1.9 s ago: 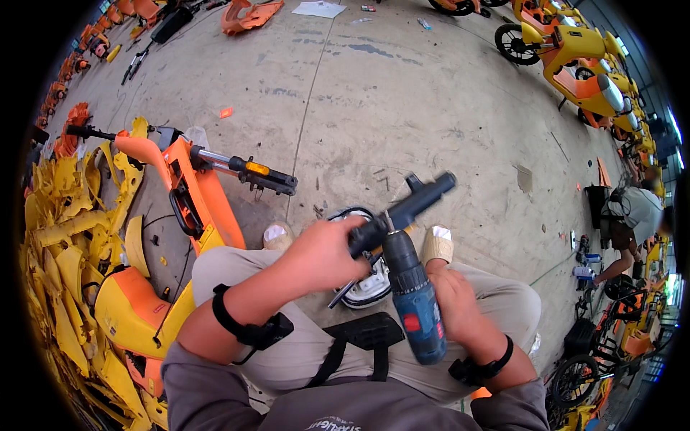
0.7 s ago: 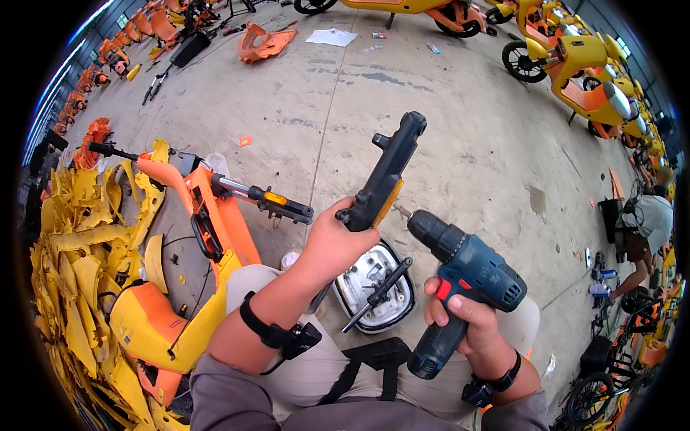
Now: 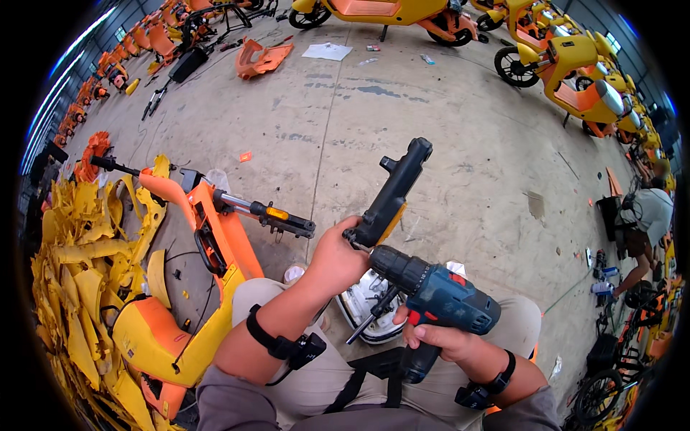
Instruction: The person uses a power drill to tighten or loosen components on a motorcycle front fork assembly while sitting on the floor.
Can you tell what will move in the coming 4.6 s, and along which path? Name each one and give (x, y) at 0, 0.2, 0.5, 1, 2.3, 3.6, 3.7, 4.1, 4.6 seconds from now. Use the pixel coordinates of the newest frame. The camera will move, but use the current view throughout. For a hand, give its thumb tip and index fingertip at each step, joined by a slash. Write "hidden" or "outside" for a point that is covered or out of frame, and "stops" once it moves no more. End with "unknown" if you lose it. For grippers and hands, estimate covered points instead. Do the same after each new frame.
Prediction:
blue cordless power drill: (442, 300) (442, 302) (443, 302) (440, 306) (435, 310) stops
black fork leg with amber reflector: (383, 213) (383, 216) (384, 216) (388, 220) (397, 229) stops
left hand: (372, 253)/(374, 229) (373, 256)/(376, 233) (376, 254)/(377, 230) (386, 258)/(384, 238) (384, 266)/(385, 244) stops
right hand: (415, 331)/(402, 310) (415, 333)/(404, 309) (415, 334)/(405, 314) (415, 332)/(405, 302) (408, 335)/(409, 329) stops

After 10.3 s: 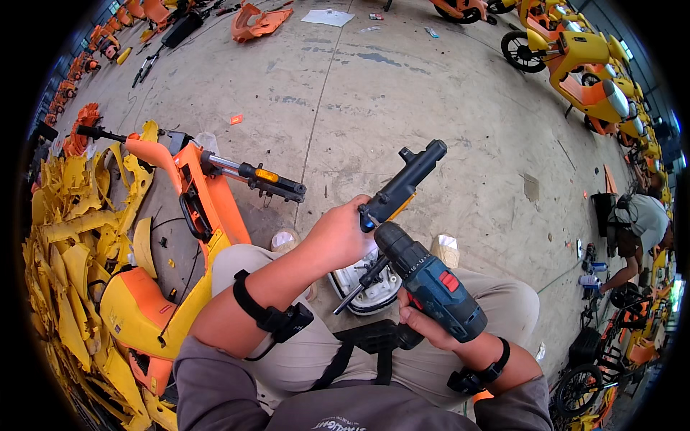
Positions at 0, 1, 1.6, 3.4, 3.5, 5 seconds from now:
left hand: (379, 234)/(372, 209) (384, 240)/(383, 218) stops
right hand: (402, 313)/(404, 308) (404, 309)/(398, 296) (405, 305)/(395, 300) (404, 306)/(395, 294) (405, 304)/(396, 295) (409, 310)/(407, 301)

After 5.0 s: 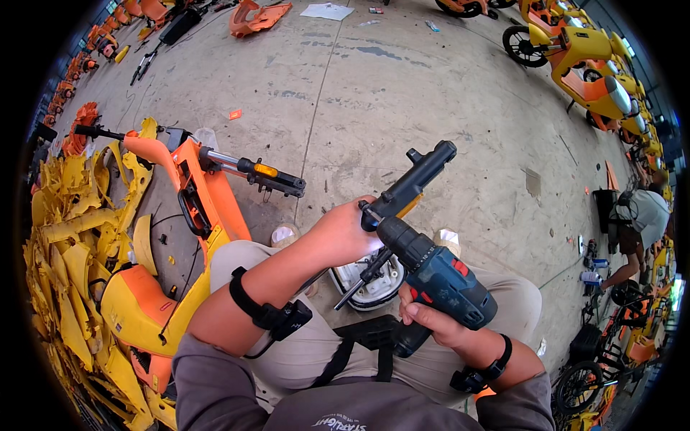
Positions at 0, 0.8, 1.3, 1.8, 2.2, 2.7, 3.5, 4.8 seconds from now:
blue cordless power drill: (442, 281) (442, 281) (443, 281) (443, 280) (446, 280) (443, 277) (427, 265) (421, 272)
black fork leg with amber reflector: (396, 197) (395, 198) (395, 198) (394, 198) (397, 194) (402, 191) (376, 186) (368, 178)
right hand: (410, 307)/(408, 298) (408, 308)/(406, 292) (409, 307)/(406, 287) (409, 309)/(406, 288) (413, 308)/(411, 289) (413, 296)/(413, 291) (396, 284)/(397, 279) (398, 305)/(393, 304)

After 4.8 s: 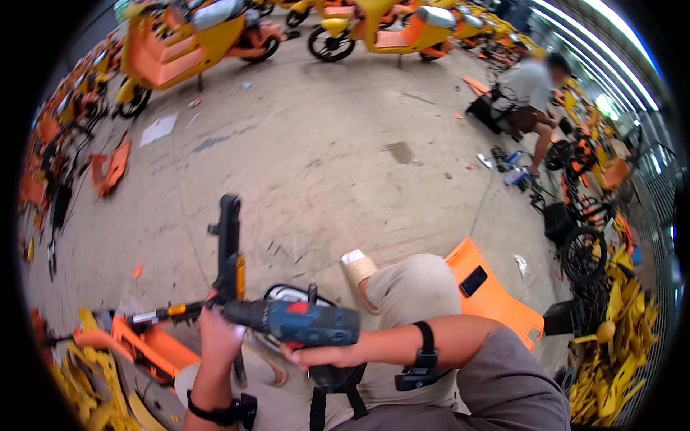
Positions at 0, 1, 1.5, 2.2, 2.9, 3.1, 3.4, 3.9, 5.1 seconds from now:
blue cordless power drill: (299, 323) (300, 320) (308, 322) (304, 317) (333, 275) (331, 286) (330, 292) (319, 308) (296, 352)
black fork leg with amber reflector: (229, 275) (228, 267) (244, 267) (251, 259) (217, 254) (217, 255) (223, 255) (232, 262) (207, 300)
left hand: (246, 311)/(237, 286) (236, 308)/(229, 284) (253, 298)/(243, 280) (257, 292)/(250, 278) (240, 284)/(236, 277) (245, 285)/(242, 265) (249, 285)/(243, 262) (254, 298)/(246, 275) (234, 332)/(224, 299)
right hand: (295, 360)/(296, 360) (292, 359)/(296, 356) (298, 357)/(300, 355) (303, 343)/(285, 318) (321, 314)/(307, 295) (321, 322)/(307, 303) (320, 325)/(307, 308) (315, 331)/(302, 286) (307, 373)/(275, 314)

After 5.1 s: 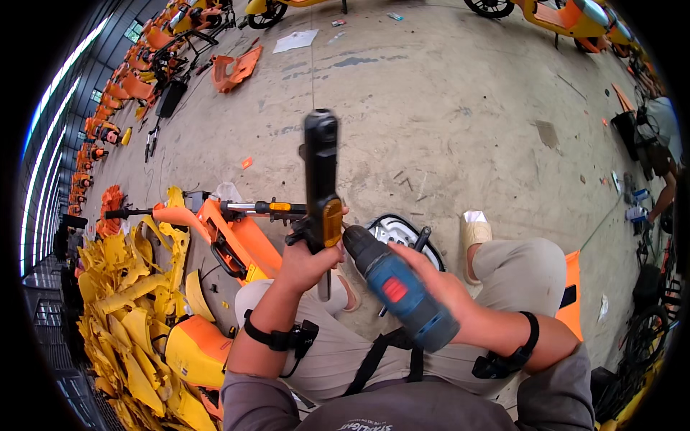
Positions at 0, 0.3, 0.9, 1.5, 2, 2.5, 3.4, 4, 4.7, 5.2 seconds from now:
blue cordless power drill: (399, 291) (438, 244) (443, 245) (438, 264) (432, 273) (429, 275) (429, 272) (432, 268) stops
left hand: (340, 247)/(342, 211) (355, 240)/(350, 206) (360, 237)/(361, 206) (361, 246)/(361, 206) (363, 245)/(363, 207) (360, 247)/(364, 207) (362, 246)/(371, 201) (365, 241)/(372, 206) (367, 242)/(373, 210) (367, 242)/(372, 212)
right hand: (398, 316)/(395, 244) (418, 264)/(410, 270) (419, 279)/(414, 276) (417, 298)/(411, 274) (413, 304)/(415, 238) (414, 307)/(414, 242) (413, 302)/(416, 237) stops

